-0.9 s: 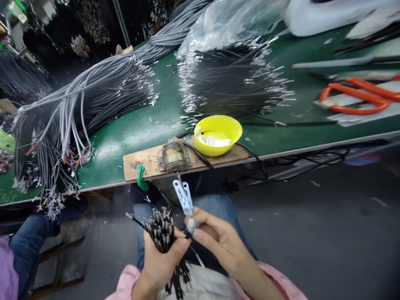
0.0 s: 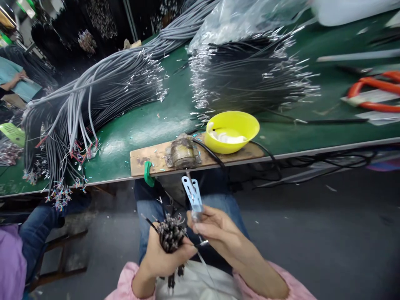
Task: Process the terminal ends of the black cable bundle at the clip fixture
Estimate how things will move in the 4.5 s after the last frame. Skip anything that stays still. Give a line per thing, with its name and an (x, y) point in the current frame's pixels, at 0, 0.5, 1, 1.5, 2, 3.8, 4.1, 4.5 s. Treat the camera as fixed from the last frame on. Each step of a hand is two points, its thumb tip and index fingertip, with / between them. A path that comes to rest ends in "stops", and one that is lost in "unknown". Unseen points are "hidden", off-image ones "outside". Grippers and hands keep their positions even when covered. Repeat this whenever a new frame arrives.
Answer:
left hand: (204, 253)/(188, 256) (189, 237)/(178, 234) (188, 232)/(180, 243) (190, 232)/(180, 240) (184, 226)/(176, 233) (196, 229)/(188, 226) (194, 226)/(183, 225) (193, 228)/(182, 231)
right hand: (197, 227)/(193, 223) (188, 227)/(193, 222) (192, 227)/(191, 222) (193, 226)/(193, 223) (189, 225)/(192, 221) (198, 216)/(196, 211) (193, 215)/(193, 211) (188, 222)/(194, 233)

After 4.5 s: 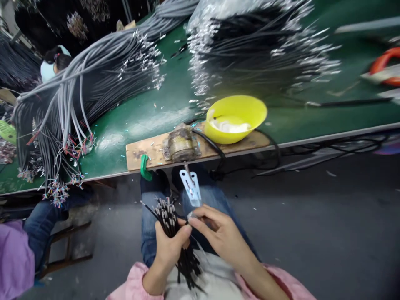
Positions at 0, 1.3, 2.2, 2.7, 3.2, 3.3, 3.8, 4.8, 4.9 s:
black cable bundle: (175, 236) (175, 246) (174, 245) (170, 236) (161, 229) (160, 228) (167, 219) (171, 238) (171, 237)
left hand: (191, 222)/(180, 225) (185, 229)/(177, 231) (187, 235)/(185, 242) (185, 231)/(184, 233) (189, 228)/(187, 228) (188, 225)/(186, 225) (195, 213)/(197, 217) (183, 237)/(184, 236) (183, 234)/(186, 233)
right hand: (186, 217)/(193, 226) (185, 247)/(184, 256) (188, 216)/(184, 216) (191, 223)/(190, 232) (187, 178)/(198, 200) (181, 175)/(194, 197) (193, 170)/(179, 187) (176, 217)/(182, 221) (176, 214)/(183, 222)

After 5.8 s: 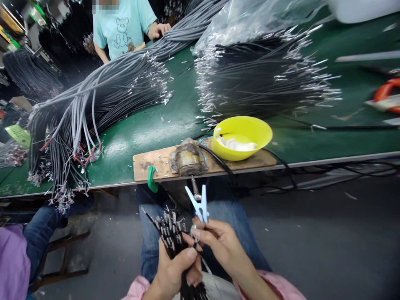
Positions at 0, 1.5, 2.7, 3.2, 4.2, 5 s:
black cable bundle: (177, 250) (182, 253) (175, 246) (177, 247) (173, 231) (177, 245)
left hand: (193, 250)/(194, 248) (199, 244)/(188, 243) (192, 235)/(181, 238) (194, 238)/(185, 243) (201, 228)/(194, 229) (198, 243)/(192, 237)
right hand: (191, 228)/(197, 242) (198, 225)/(199, 235) (204, 226)/(203, 239) (201, 234)/(201, 243) (202, 185)/(183, 192) (188, 230)/(191, 233)

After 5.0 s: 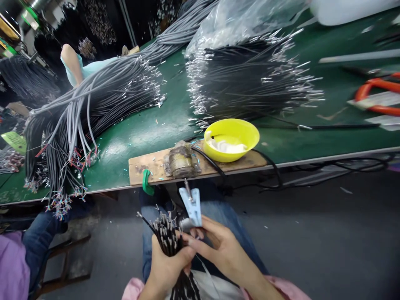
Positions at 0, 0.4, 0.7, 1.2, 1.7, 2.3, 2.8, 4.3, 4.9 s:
black cable bundle: (173, 248) (174, 251) (173, 250) (166, 250) (170, 252) (170, 254) (167, 260) (170, 252) (167, 249)
left hand: (194, 246)/(188, 240) (193, 246)/(182, 242) (188, 241)/(180, 245) (178, 233)/(175, 247) (183, 238)/(180, 248) (181, 240)/(177, 250) (178, 246)/(178, 255) (184, 239)/(181, 246) (188, 243)/(182, 243)
right hand: (183, 233)/(186, 236) (179, 234)/(181, 238) (180, 228)/(184, 238) (180, 229)/(180, 230) (183, 229)/(183, 237) (181, 232)/(183, 237) (198, 222)/(196, 230) (188, 236)/(188, 242) (192, 228)/(191, 230)

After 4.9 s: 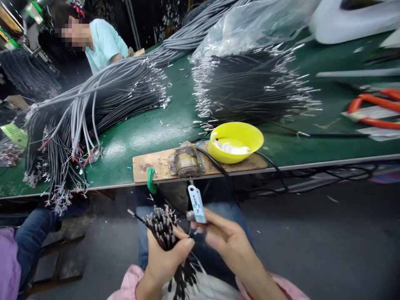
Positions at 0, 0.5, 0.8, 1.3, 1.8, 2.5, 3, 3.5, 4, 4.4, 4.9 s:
black cable bundle: (170, 245) (171, 248) (167, 250) (172, 254) (171, 256) (174, 256) (173, 257) (171, 255) (168, 253) (167, 251) (170, 250)
left hand: (191, 240)/(185, 240) (194, 239)/(195, 248) (186, 236)/(184, 247) (191, 245)/(188, 254) (192, 253)/(183, 252) (189, 241)/(181, 246) (186, 236)/(180, 243) unknown
right hand: (197, 225)/(194, 227) (200, 233)/(197, 241) (194, 232)/(194, 242) (189, 234)/(195, 253) (197, 225)/(198, 250) (200, 217)/(203, 230) (209, 211)/(207, 224) (207, 212)/(213, 232) (193, 228)/(185, 235) (186, 226)/(187, 238) (186, 225)/(192, 246)

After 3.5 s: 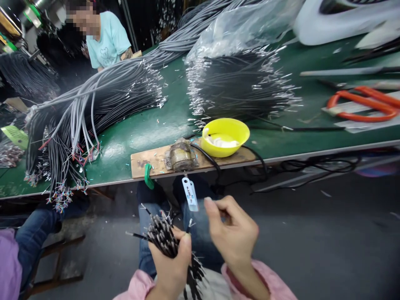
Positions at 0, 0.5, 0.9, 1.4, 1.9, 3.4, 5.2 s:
black cable bundle: (167, 243) (165, 242) (164, 241) (167, 240) (174, 248) (171, 251) (166, 239)
right hand: (201, 202)/(206, 221) (187, 217)/(181, 225) (182, 216)/(182, 228) (182, 215)/(187, 235) (196, 209)/(198, 220) (188, 225)/(183, 234) (200, 191)/(186, 201)

